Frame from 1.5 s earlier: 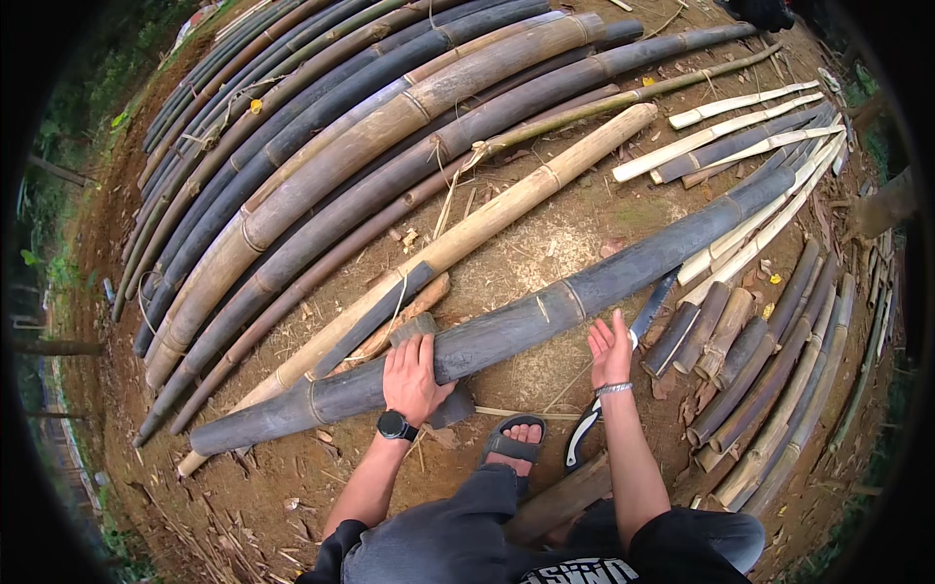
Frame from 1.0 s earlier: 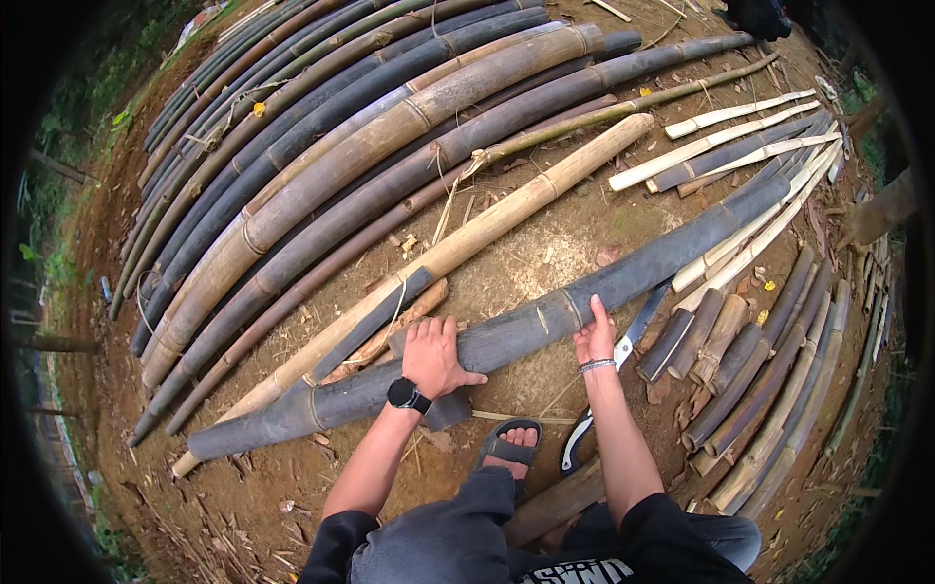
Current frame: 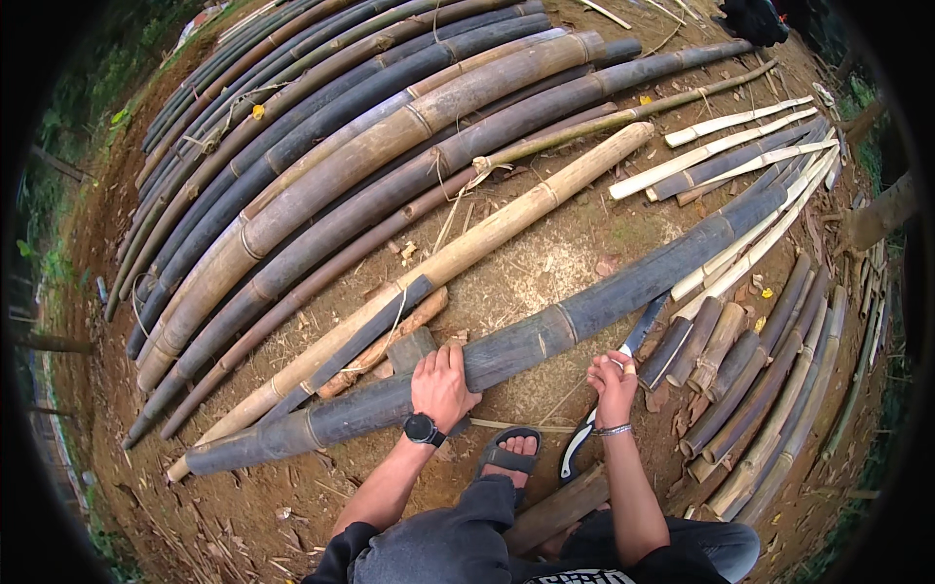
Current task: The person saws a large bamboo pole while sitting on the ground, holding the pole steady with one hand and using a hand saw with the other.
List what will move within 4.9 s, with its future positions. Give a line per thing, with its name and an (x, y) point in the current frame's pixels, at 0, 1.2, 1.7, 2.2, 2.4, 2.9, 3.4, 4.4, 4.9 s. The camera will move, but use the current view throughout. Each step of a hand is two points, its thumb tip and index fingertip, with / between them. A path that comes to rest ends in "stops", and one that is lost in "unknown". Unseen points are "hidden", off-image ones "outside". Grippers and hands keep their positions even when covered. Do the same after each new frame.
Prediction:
left hand: (473, 389)/(455, 345) (460, 343)/(453, 350) (469, 356)/(455, 338) (465, 359)/(454, 338) (464, 359)/(455, 337) (462, 357)/(459, 335) (459, 359)/(460, 335) (458, 355)/(460, 336) (474, 364)/(464, 336)
right hand: (602, 358)/(607, 355) (595, 447)/(611, 438) (582, 478)/(599, 457) stops

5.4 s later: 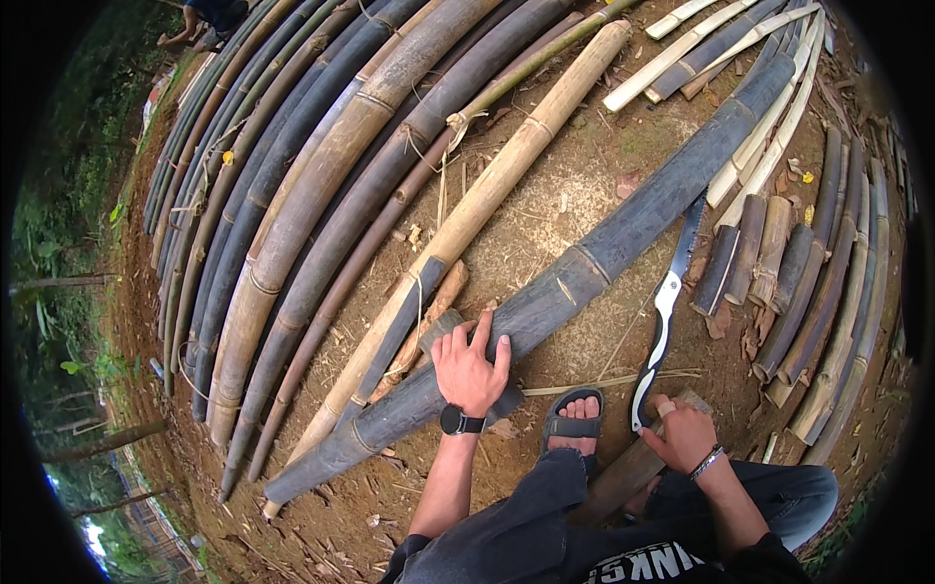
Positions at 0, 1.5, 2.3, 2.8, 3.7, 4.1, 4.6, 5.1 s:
hand saw with black and white handle: (668, 292) (668, 292) (668, 292) (668, 292) (668, 294) (666, 293) (671, 288) (704, 307)
left hand: (502, 338)/(487, 311) (503, 336)/(486, 311) (528, 354)/(482, 314) stops

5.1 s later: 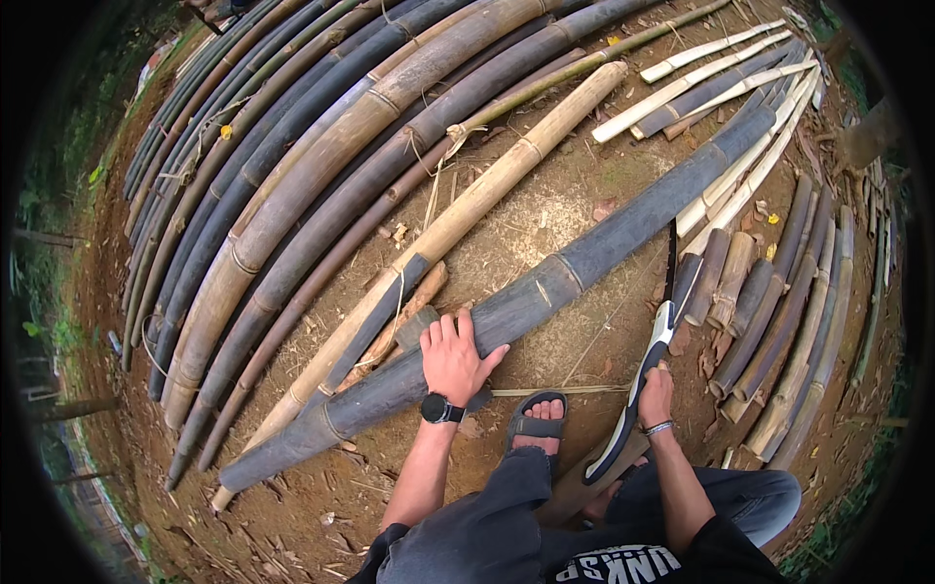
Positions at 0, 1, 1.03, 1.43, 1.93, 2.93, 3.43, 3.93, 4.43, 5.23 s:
hand saw with black and white handle: (663, 321) (791, 322) (795, 326) (726, 377) (698, 334) (629, 334) stops
left hand: (502, 349)/(463, 311) (499, 348)/(459, 305) (499, 348)/(459, 305) (485, 331)/(456, 298) (473, 337)/(456, 302) (560, 447)/(587, 340) (574, 466)/(617, 363) (589, 478)/(623, 383) (613, 493)/(658, 461) (606, 485)/(637, 462)
right hand: (649, 369)/(647, 367) (723, 350)/(718, 353) (726, 354)/(722, 355) (676, 425)/(678, 420) (655, 391)/(661, 386) (621, 394)/(640, 385) stops

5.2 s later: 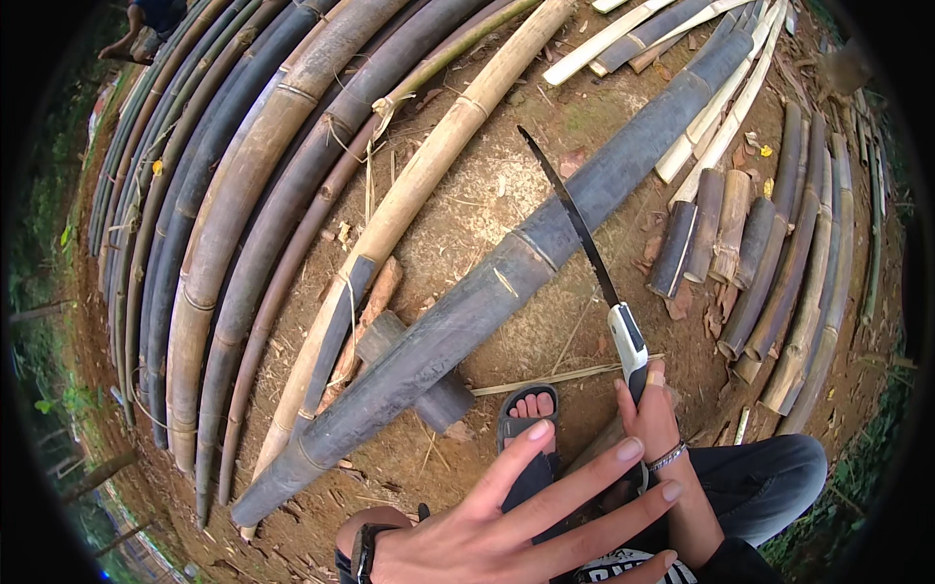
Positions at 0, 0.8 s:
left hand: (590, 558)/(632, 523) (563, 483)/(592, 411)

